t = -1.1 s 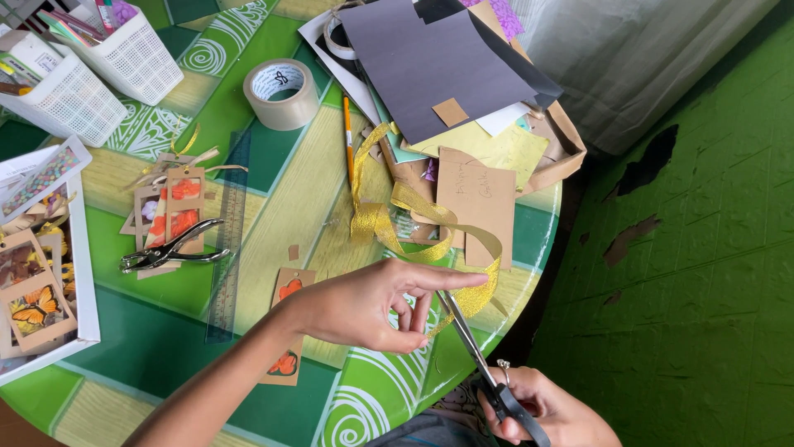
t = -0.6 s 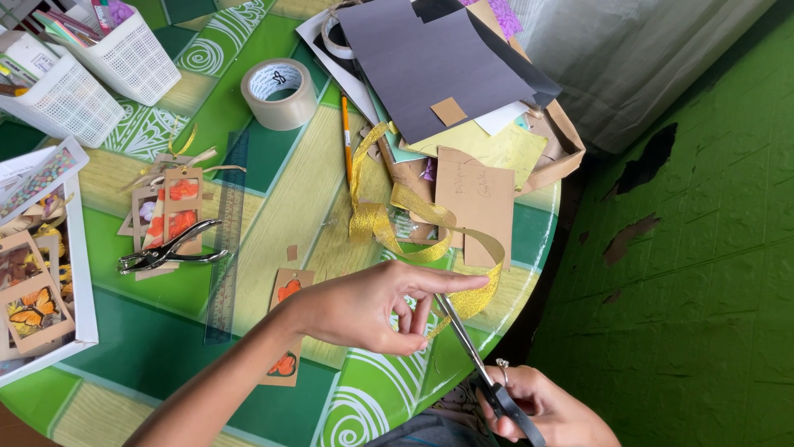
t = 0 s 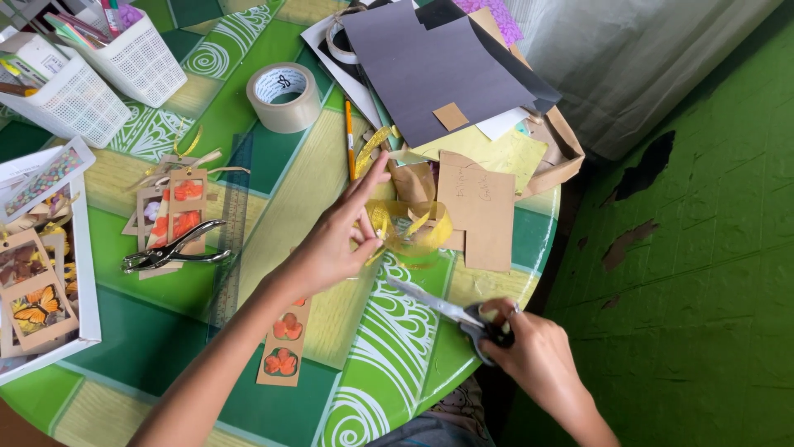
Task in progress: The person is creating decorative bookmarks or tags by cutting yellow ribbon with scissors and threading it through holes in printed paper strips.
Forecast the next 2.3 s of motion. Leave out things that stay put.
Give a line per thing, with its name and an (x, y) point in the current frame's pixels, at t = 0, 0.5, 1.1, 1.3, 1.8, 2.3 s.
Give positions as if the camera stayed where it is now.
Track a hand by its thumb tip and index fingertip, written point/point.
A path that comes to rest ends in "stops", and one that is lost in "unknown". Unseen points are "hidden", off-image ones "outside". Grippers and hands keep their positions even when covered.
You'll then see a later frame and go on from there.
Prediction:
black-handled scissors: (457, 314) (440, 285) (430, 282) stops
short yellow ribbon piece: (376, 252) (408, 271) (535, 305) (508, 337) (465, 332) (419, 328)
kraft bookmark with three orange flower pictures: (287, 329) (287, 329) (287, 329) (288, 332) (320, 311) (367, 359)
left hand: (379, 246)/(383, 155) (403, 291)/(386, 217) (309, 303)/(278, 271) (316, 315)/(289, 287) (350, 316)/(346, 259) (378, 322)/(428, 294)
right hand: (487, 343)/(488, 312) (440, 294)/(426, 271) (557, 288)/(558, 273) (531, 312)/(523, 309) (463, 335)/(461, 320) (423, 323)/(429, 310)

